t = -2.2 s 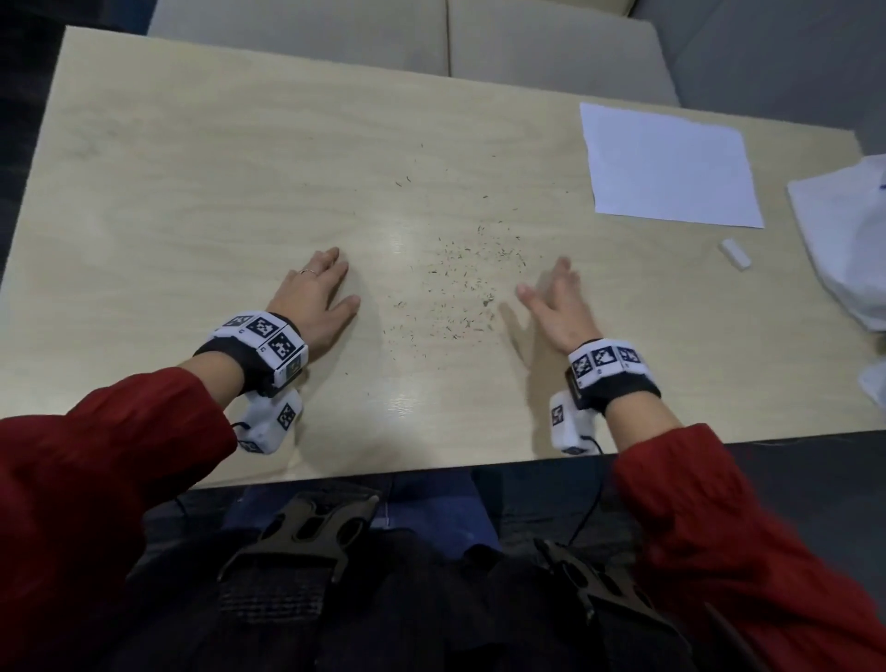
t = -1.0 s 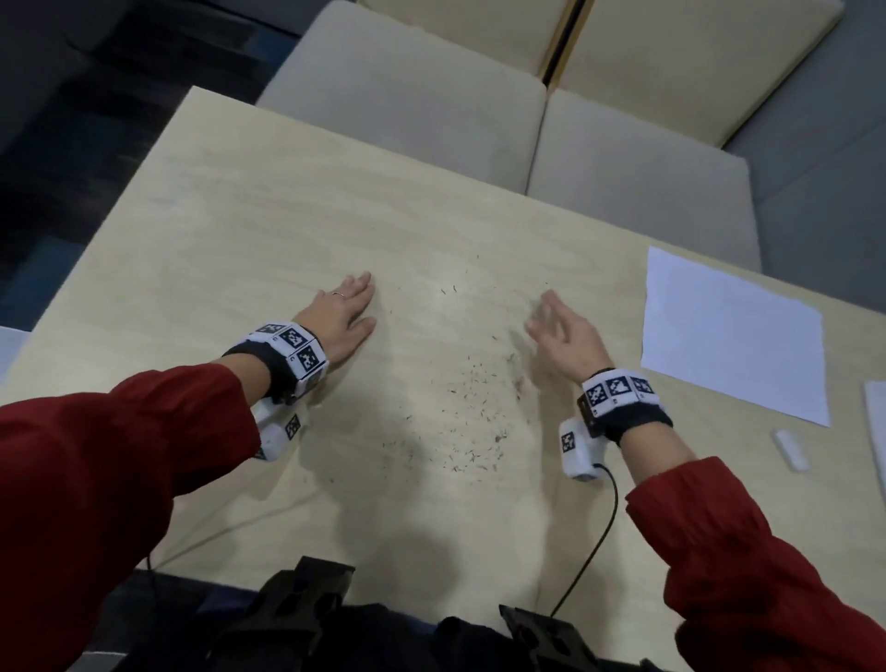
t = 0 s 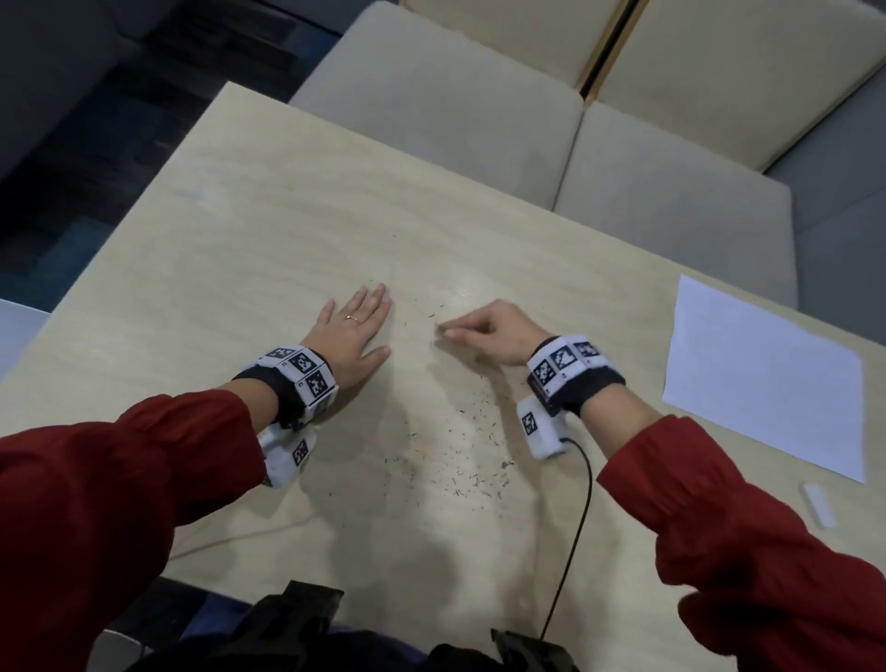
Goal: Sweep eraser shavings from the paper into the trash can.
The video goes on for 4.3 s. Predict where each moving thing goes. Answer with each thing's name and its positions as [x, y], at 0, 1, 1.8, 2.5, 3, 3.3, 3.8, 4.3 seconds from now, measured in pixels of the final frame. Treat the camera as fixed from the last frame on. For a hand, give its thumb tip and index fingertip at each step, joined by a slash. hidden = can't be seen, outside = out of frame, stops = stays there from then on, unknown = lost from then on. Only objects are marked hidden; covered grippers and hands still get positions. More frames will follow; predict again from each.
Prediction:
dark eraser shavings: [473, 446] [469, 449] [488, 424] [488, 424] [429, 448] [298, 537] stops
left hand: [387, 345]/[387, 296] [365, 359]/[364, 304] [361, 364]/[365, 308] [357, 369]/[363, 314] [354, 375]/[363, 322] [316, 408]/[338, 356] [228, 411]/[236, 364] [178, 431]/[161, 373]
right hand: [447, 333]/[440, 317] [466, 366]/[478, 328] [568, 394]/[609, 384] [465, 544]/[584, 482] [421, 469]/[503, 423] [460, 530]/[543, 518] [533, 427]/[592, 419] [500, 401]/[539, 381]

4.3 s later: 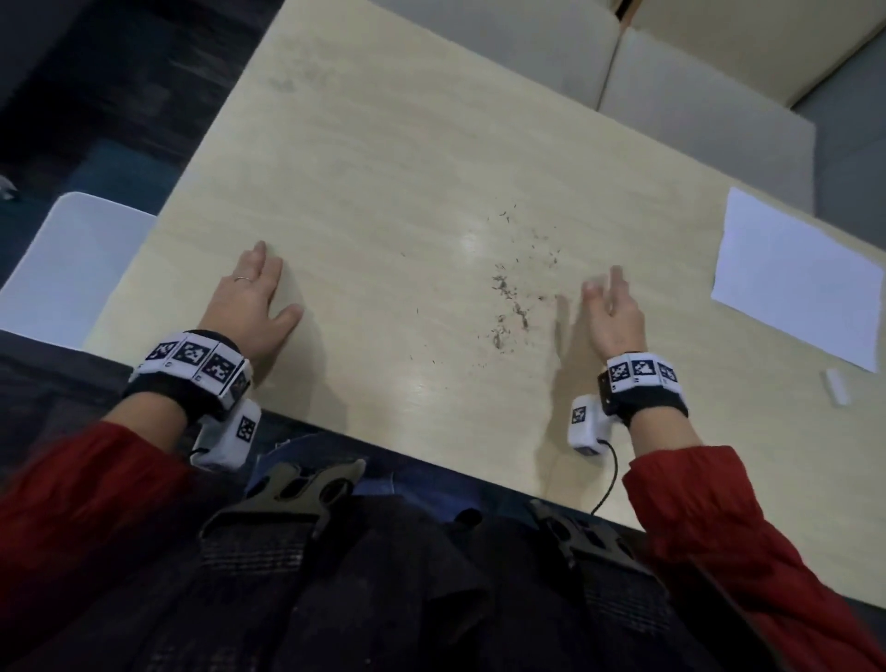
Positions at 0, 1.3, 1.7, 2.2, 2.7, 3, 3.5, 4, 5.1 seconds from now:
dark eraser shavings: [511, 301] [511, 301] [511, 301] [511, 301] [507, 300] [503, 312] [502, 306] [470, 294] [432, 298]
left hand: [296, 306]/[274, 255] [357, 318]/[337, 264] [365, 317]/[346, 262] [363, 317]/[346, 263] [368, 315]/[350, 261] [368, 313]/[349, 260] [361, 310]/[345, 257] [281, 259]/[269, 215] [250, 235]/[185, 171]
right hand: [583, 283]/[611, 271] [604, 268]/[650, 253] [566, 248]/[592, 222] [550, 211]/[568, 191] [530, 196]/[522, 196] [487, 257]/[487, 224] [524, 382]/[581, 322] [457, 337]/[529, 300] [444, 279]/[477, 265]

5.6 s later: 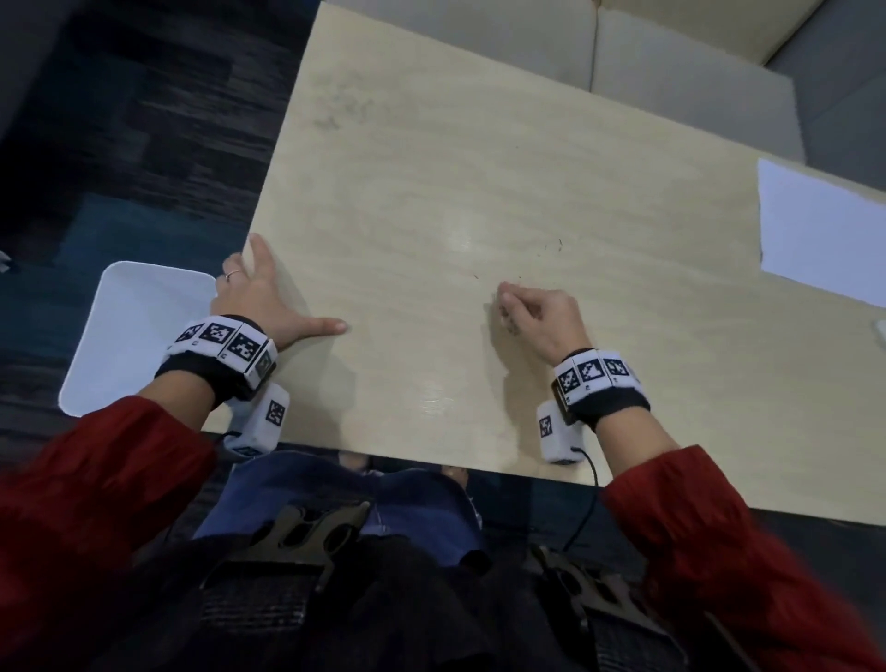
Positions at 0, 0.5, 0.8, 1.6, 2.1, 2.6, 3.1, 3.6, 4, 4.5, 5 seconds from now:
dark eraser shavings: [511, 319] [508, 313] [512, 311] [473, 329] [466, 315] [464, 324] [467, 317] [465, 320] [462, 315] [455, 313] [455, 306]
left hand: [347, 328]/[256, 236] [347, 325]/[254, 230] [332, 314]/[234, 239] [322, 311]/[241, 292] stops
right hand: [505, 296]/[505, 284] [488, 302]/[503, 268] [533, 278]/[559, 253] [497, 311]/[528, 280] [431, 332]/[482, 293] [470, 371]/[540, 349] [459, 337]/[525, 315] [535, 240]/[553, 224] [486, 258]/[485, 247] [436, 301]/[456, 261] [404, 367]/[470, 304]

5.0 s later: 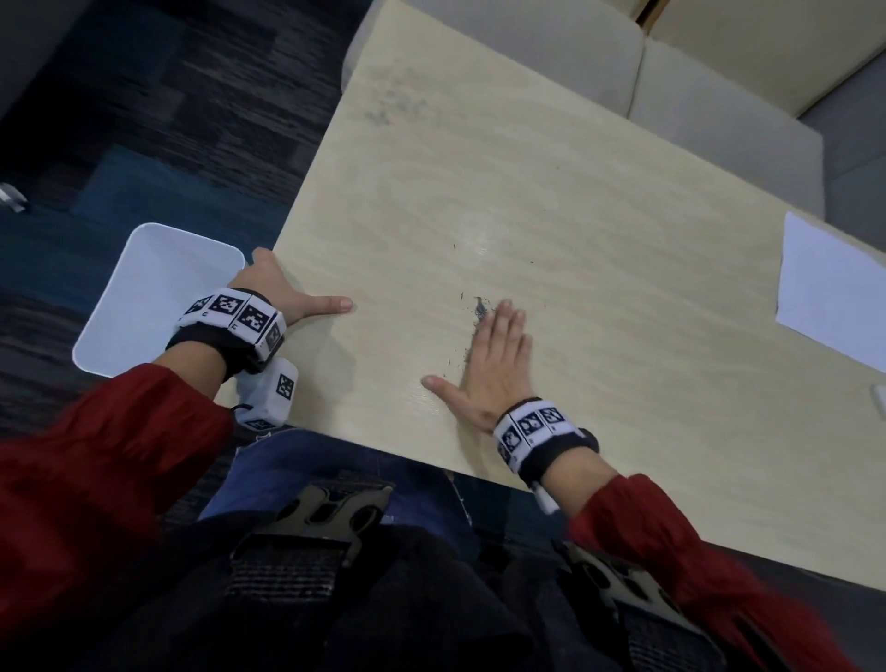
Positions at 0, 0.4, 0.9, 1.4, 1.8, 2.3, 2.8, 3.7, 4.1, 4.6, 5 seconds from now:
dark eraser shavings: [479, 316] [466, 321] [466, 321] [466, 321] [452, 313] [449, 316] [445, 315] [441, 320] [422, 307] stops
left hand: [351, 304]/[273, 274] [351, 305]/[272, 274] [350, 304]/[272, 272] [350, 305]/[272, 272] [350, 303]/[271, 271] [351, 305]/[273, 274] [350, 304]/[273, 273] [351, 305]/[272, 274] [336, 306]/[269, 279] [328, 310]/[262, 286] [322, 315]/[269, 287]
right hand: [424, 369]/[494, 316] [540, 263]/[553, 242] [558, 294]/[582, 282] [493, 370]/[563, 301] [413, 337]/[471, 290] [448, 262]/[448, 243] [448, 302]/[462, 268] [473, 393]/[543, 337] [397, 319]/[449, 269] [421, 358]/[485, 315] [455, 337]/[519, 308]

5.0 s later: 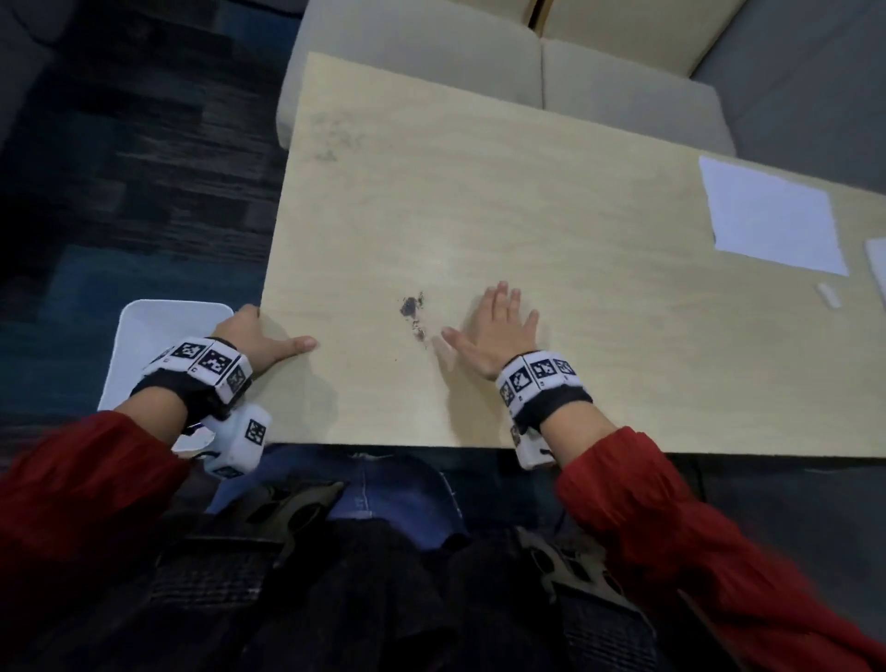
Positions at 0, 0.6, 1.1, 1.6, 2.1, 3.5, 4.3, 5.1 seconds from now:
dark eraser shavings: [411, 310] [411, 304] hidden hidden hidden [385, 334] [391, 334] [377, 340]
white plastic trash can: [155, 344] [155, 344] [155, 344] [155, 344] [155, 344] [155, 344] [155, 344] [163, 375]
left hand: [321, 338]/[265, 328] [300, 344]/[257, 343] [301, 344]/[269, 336] [300, 343]/[270, 327] [299, 340]/[269, 324] [298, 343]/[271, 320] [181, 382]/[170, 373] [180, 452]/[159, 459]
right hand: [445, 328]/[494, 290] [386, 296]/[440, 264] [403, 302]/[408, 310] [403, 325]/[408, 330] [393, 341]/[403, 340] [348, 376]/[402, 323] [386, 339]/[435, 297] [367, 335]/[397, 291]

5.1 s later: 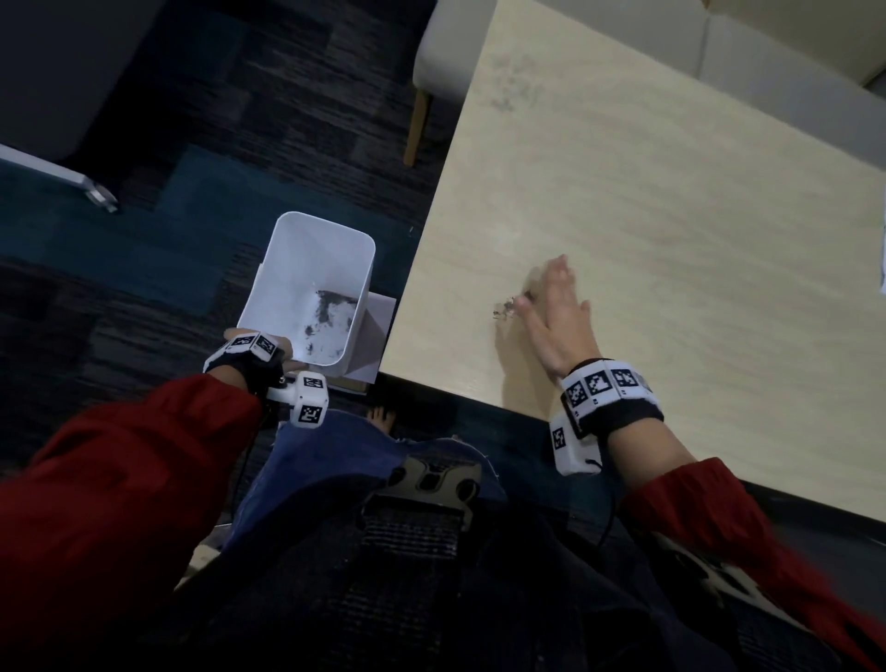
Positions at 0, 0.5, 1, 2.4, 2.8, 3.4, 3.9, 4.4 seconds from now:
dark eraser shavings: [512, 305] [518, 301] [470, 294] [391, 297] [379, 298] stops
white plastic trash can: [310, 291] [336, 288] [363, 285] [348, 276] [347, 273] [351, 273] [352, 268] [356, 265]
right hand: [518, 299]/[553, 261] [507, 315]/[545, 280] [441, 325]/[487, 282] [384, 312]/[404, 255] [452, 364]/[491, 310] [421, 301]/[457, 250] [462, 346]/[506, 286] [400, 310]/[411, 250]

